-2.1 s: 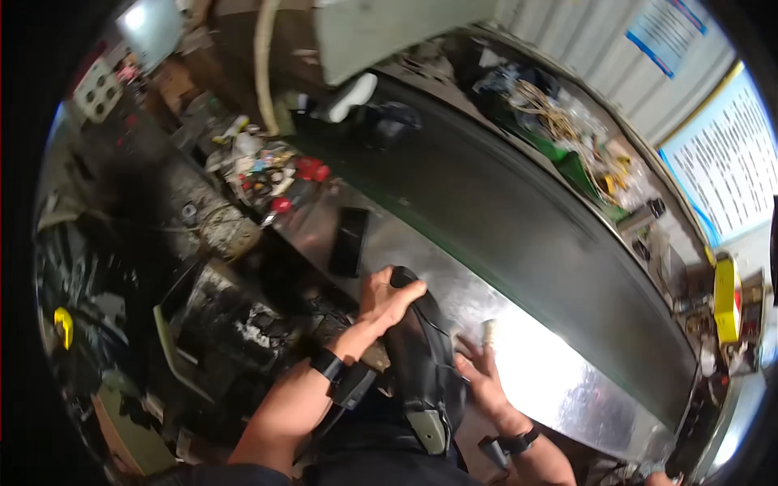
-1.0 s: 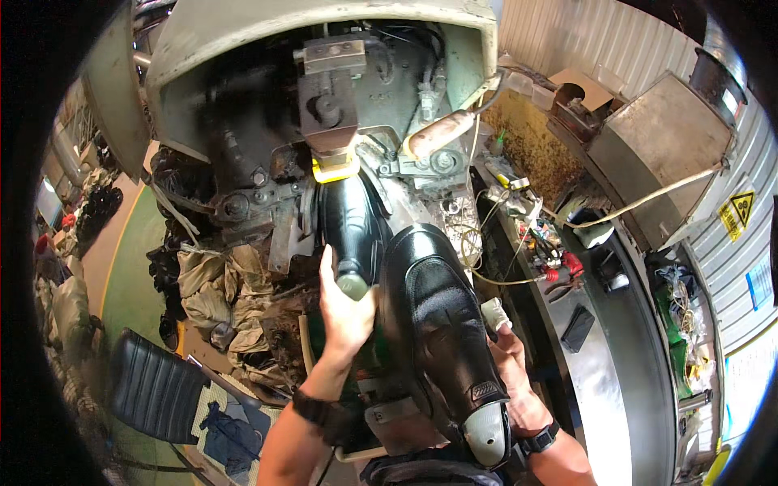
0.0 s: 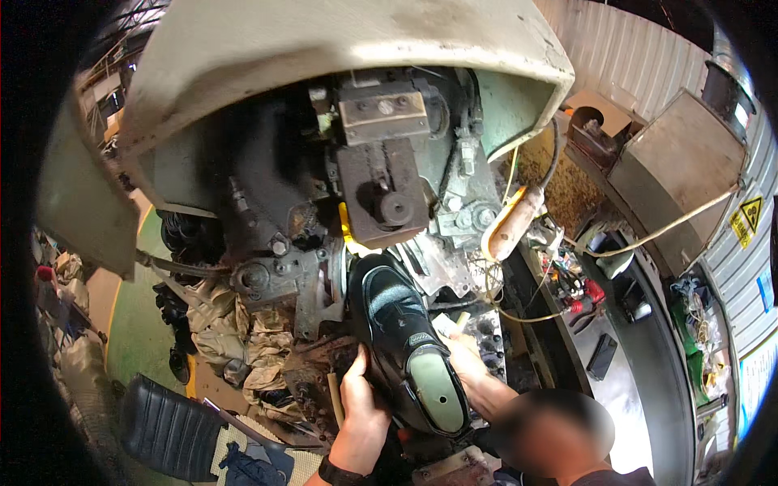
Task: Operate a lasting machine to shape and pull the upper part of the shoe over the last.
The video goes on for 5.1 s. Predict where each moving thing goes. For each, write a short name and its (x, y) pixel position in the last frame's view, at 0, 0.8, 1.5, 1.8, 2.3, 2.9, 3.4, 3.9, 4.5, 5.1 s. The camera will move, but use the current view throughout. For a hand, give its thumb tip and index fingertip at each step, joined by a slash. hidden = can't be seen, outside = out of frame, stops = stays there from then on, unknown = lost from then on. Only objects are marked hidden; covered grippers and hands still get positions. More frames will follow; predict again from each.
black leather shoe on last: hidden hidden hidden hidden (376, 416) (331, 460) (492, 415) (573, 433) hidden hidden
left hand: (363, 344)/(386, 335) (359, 341)/(374, 337) (343, 452)/(345, 447) (332, 443)/(329, 435) (395, 418)/(373, 413) (212, 472)/(209, 421) (450, 412)/(494, 380) (654, 402)/(648, 390) (560, 438)/(553, 424) (514, 484)/(516, 463)
right hand: (428, 330)/(427, 325) (427, 325)/(420, 319) (489, 352)/(498, 346) (523, 350)/(527, 346) (537, 350)/(529, 349) (515, 457)/(502, 427) (575, 479)/(561, 441) (646, 450)/(641, 434) (673, 457)/(669, 454) (489, 429)/(494, 389)

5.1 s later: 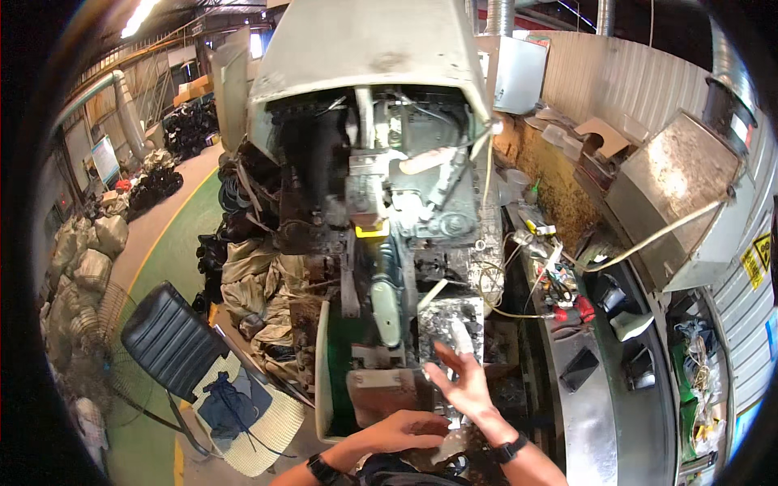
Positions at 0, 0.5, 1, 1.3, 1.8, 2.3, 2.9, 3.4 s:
black leather shoe on last: (382, 286) (386, 280) (364, 329) (484, 385) outside outside stops
black leather shoe upper: (639, 368) (639, 368) (639, 368) (639, 368) (639, 368) (640, 389) (629, 463) (615, 483)
pale green shoe last: (631, 324) (631, 324) (631, 324) (631, 324) (631, 324) (631, 324) (633, 347) (632, 382)
left hand: (439, 441)/(451, 424) (327, 373)/(341, 365) (362, 309)/(361, 285) (472, 340)/(472, 330) (518, 419)/(516, 413) (519, 406)/(518, 399) (622, 372)/(629, 343) (616, 380)/(638, 378)
right hand: (429, 368)/(446, 340) (385, 326)/(415, 294) (391, 441)/(430, 373) (472, 472)/(531, 434) outside (627, 397)/(622, 418) outside outside

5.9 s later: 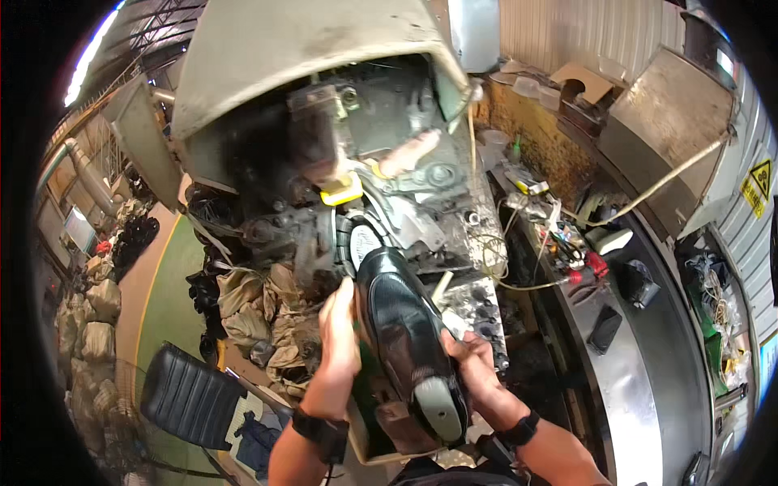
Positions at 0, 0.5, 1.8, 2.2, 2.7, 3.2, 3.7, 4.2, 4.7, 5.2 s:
black leather shoe upper: (401, 334) (361, 273) (371, 275) stops
pale green shoe last: (439, 407) (378, 319) (387, 319) (390, 309) stops
black leather shoe upper: (637, 283) (637, 283) (637, 283) (637, 283) (637, 283) (637, 283) (637, 283) (644, 316) (653, 394) (650, 425)
pale green shoe last: (614, 241) (614, 241) (614, 241) (614, 241) (614, 241) (614, 241) (614, 241) (614, 241) (633, 272) (649, 309)
left hand: (358, 278)/(383, 283) (346, 290)/(366, 289) (342, 297)/(359, 299) (335, 412)/(338, 412) (338, 405)/(337, 399) (353, 323)/(342, 304) (391, 316)/(353, 275) (451, 326)/(448, 292) (612, 306)/(614, 275) (624, 323)/(644, 313)
right hand: (455, 338)/(460, 339) (406, 284)/(403, 282) (414, 279)/(407, 281) (493, 314)/(503, 313) (503, 302)/(511, 300) (508, 309)/(506, 309) (570, 348)/(565, 349) (645, 334)/(645, 350) (655, 426)/(650, 427) (630, 474)/(622, 466)

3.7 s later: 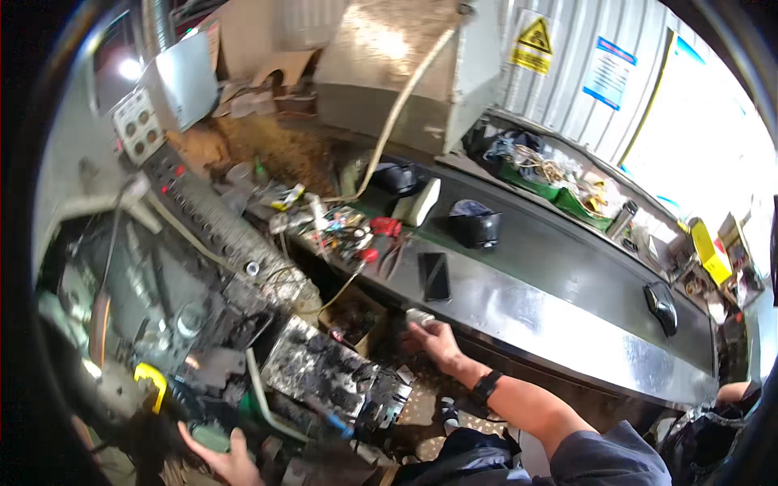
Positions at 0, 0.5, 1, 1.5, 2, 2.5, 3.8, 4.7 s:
black leather shoe upper: (194, 411) (194, 411) (194, 411) (194, 411) (194, 411) (194, 411) (194, 411) (238, 458)
black leather shoe upper: (474, 225) (481, 223) (538, 281) (557, 316) (575, 310) (531, 303) (472, 318) (206, 447)
pale green shoe last: (419, 203) (419, 203) (428, 207) (467, 228) (523, 299) (521, 344) (508, 360) outside
left hand: (231, 431)/(182, 418) (279, 402)/(247, 381) (431, 249)/(414, 221) (453, 255)/(467, 233) (520, 307)/(524, 315) (487, 280)/(479, 286) (425, 278)/(395, 275) (243, 473)/(214, 453)
right hand: (411, 323)/(409, 325) (485, 244)/(497, 254) (563, 307)/(559, 308) (579, 359)/(564, 358) (578, 354)/(579, 347) (511, 363)/(544, 332) (480, 309)/(474, 303) (249, 410)/(248, 404)

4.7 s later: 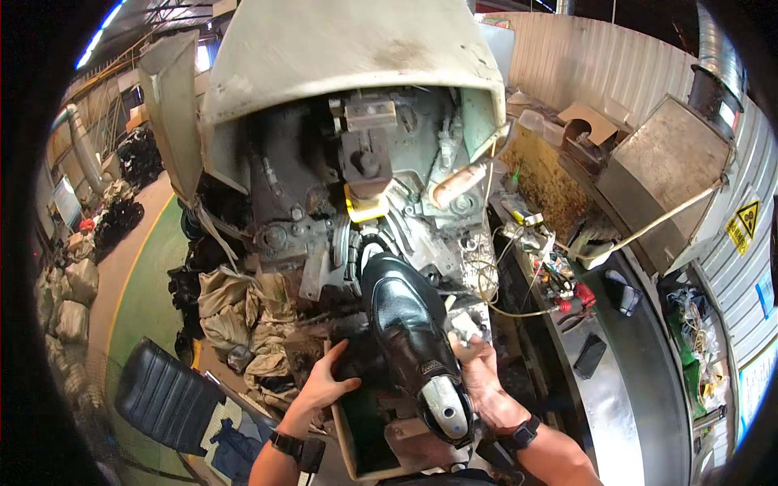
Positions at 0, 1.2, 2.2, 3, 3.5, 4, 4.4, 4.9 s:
black leather shoe upper: (361, 356) hidden hidden (288, 420) (469, 412) (601, 441) hidden hidden
pale green shoe last: hidden hidden hidden (331, 464) (510, 485) hidden hidden hidden
black leather shoe upper: (407, 334) (383, 290) (393, 302) stops
pale green shoe last: (445, 407) (395, 336) (405, 343) stops
left hand: (355, 370)/(341, 336) (361, 314)/(373, 319) (385, 417)/(363, 416) (233, 386)/(251, 371) (470, 395)/(457, 353) (590, 406)/(586, 404) (540, 430)/(538, 421) outside
right hand: (451, 337)/(451, 332) (415, 303)/(412, 301) (494, 329)/(494, 326) (417, 459)/(408, 420) (492, 464)/(498, 432) (640, 453)/(637, 443) (658, 444)/(655, 442) (521, 375)/(522, 363)

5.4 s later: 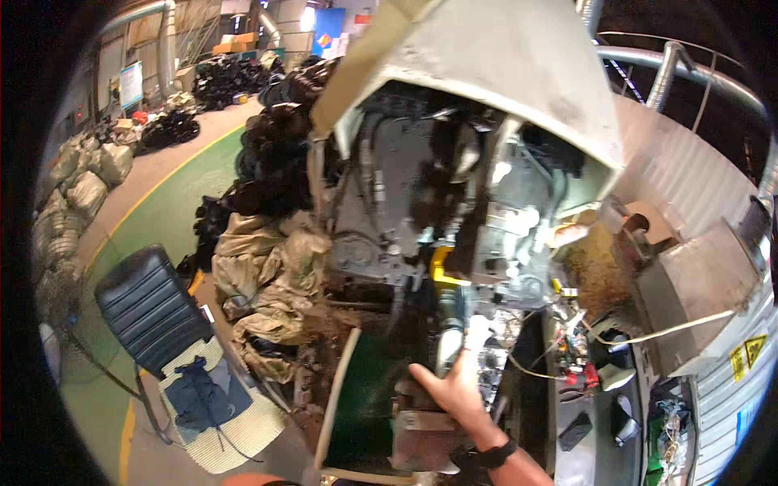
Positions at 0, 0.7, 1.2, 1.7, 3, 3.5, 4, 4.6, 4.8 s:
black leather shoe upper: (447, 313) (445, 312) (453, 377) (553, 471) outside stops
pale green shoe last: (449, 349) (448, 348) (487, 442) outside hidden hidden hidden hidden hidden
black leather shoe upper: (625, 420) (625, 420) (625, 420) (625, 420) (631, 481) outside outside outside outside
pale green shoe last: (615, 377) (615, 377) (615, 377) (615, 377) (615, 377) (616, 411) outside outside outside
left hand: outside outside (447, 341)/(437, 307) (539, 434)/(539, 432) (594, 424)/(599, 407) (592, 421)/(611, 408) outside (592, 481)/(583, 479) (586, 477)/(575, 477)
right hand: (415, 370)/(472, 326) (417, 367)/(471, 331) (452, 451)/(488, 405) outside outside outside outside outside outside

